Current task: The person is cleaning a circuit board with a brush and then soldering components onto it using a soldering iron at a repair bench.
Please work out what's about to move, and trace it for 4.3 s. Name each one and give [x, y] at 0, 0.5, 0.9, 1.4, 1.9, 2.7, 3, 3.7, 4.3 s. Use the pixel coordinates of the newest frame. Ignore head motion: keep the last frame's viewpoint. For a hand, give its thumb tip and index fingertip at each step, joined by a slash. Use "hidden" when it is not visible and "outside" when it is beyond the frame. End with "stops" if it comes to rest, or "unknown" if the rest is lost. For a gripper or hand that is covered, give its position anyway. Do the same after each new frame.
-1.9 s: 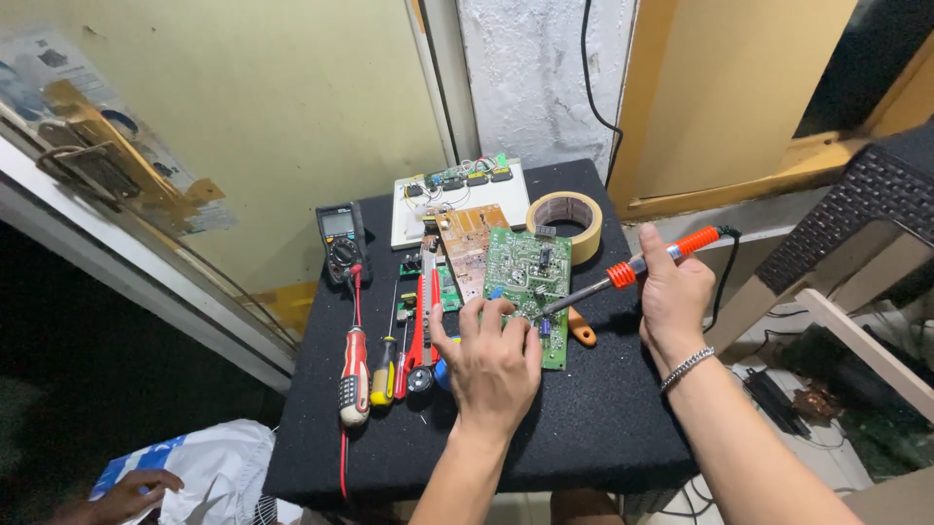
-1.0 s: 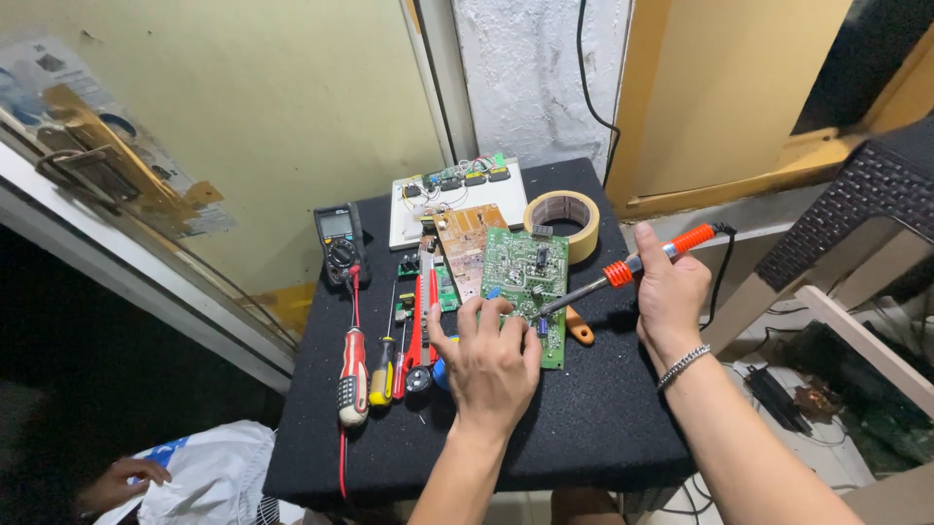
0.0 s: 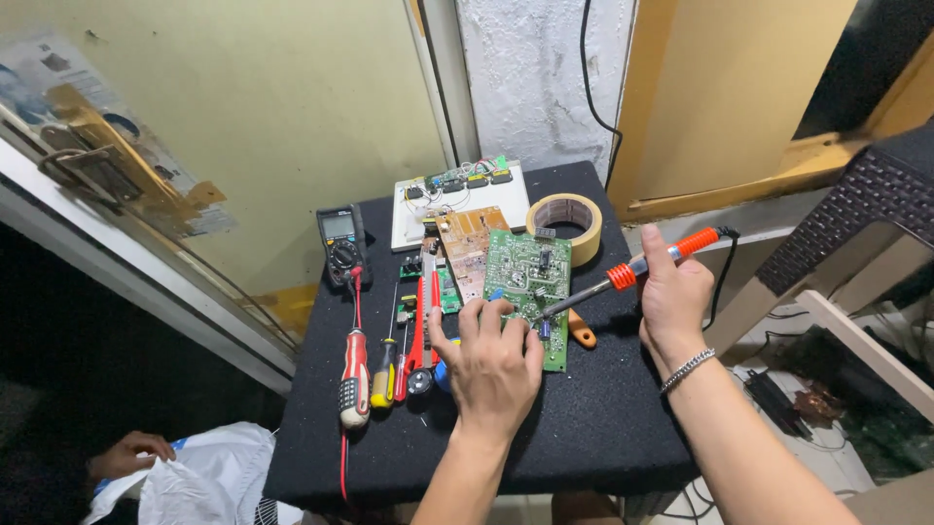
orange-handled soldering iron: [633, 271] [633, 272] [633, 271] [643, 269] [636, 270] [635, 272] [649, 260] [547, 276] [533, 286]
left hand: [529, 329]/[523, 334] [527, 329]/[521, 335] [531, 325]/[518, 328] [522, 321]/[516, 324] [514, 321]/[511, 321] [512, 317]/[507, 312] [510, 317]/[497, 312] [512, 324]/[502, 318] [507, 325]/[502, 320]
right hand: [650, 228]/[645, 259] [652, 228]/[653, 265] [653, 227]/[659, 271] [670, 227]/[656, 257] [657, 227]/[643, 255] [653, 229]/[640, 257] [694, 228]/[661, 254] [534, 318]/[541, 283] [525, 319]/[525, 292]

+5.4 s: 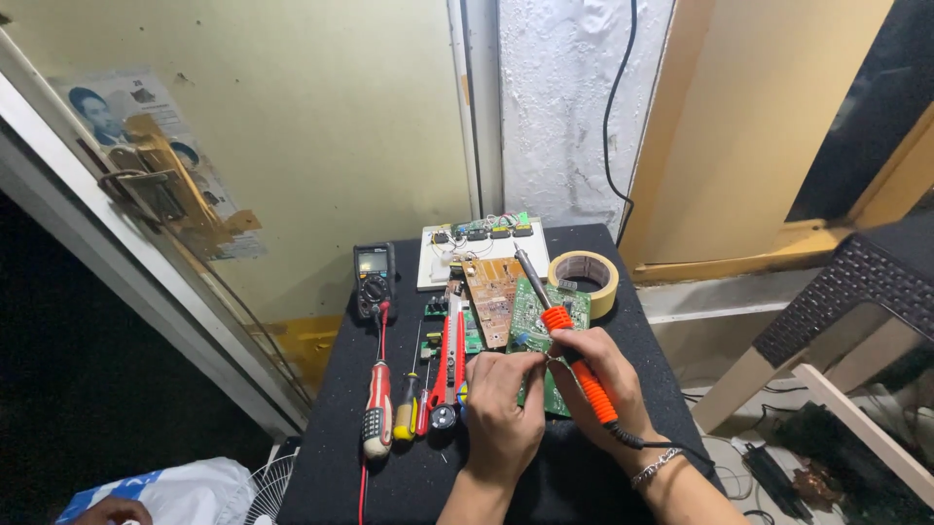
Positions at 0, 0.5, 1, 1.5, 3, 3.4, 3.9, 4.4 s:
orange-handled soldering iron: [562, 330] [571, 324] [568, 332] [563, 335] [563, 336] [561, 338] [611, 321] [615, 315]
left hand: [539, 364]/[542, 358] [541, 364]/[547, 358] [542, 367]/[544, 356] [542, 367]/[542, 358] [540, 369]/[538, 356] [542, 368]/[542, 364] [509, 382]/[504, 373] [416, 387]/[417, 382]
right hand: [557, 363]/[556, 336] [565, 350]/[565, 330] [566, 359]/[561, 337] [561, 365]/[562, 342] [556, 366]/[558, 343] [556, 366]/[557, 346] [590, 356]/[603, 323] [604, 347]/[603, 313]

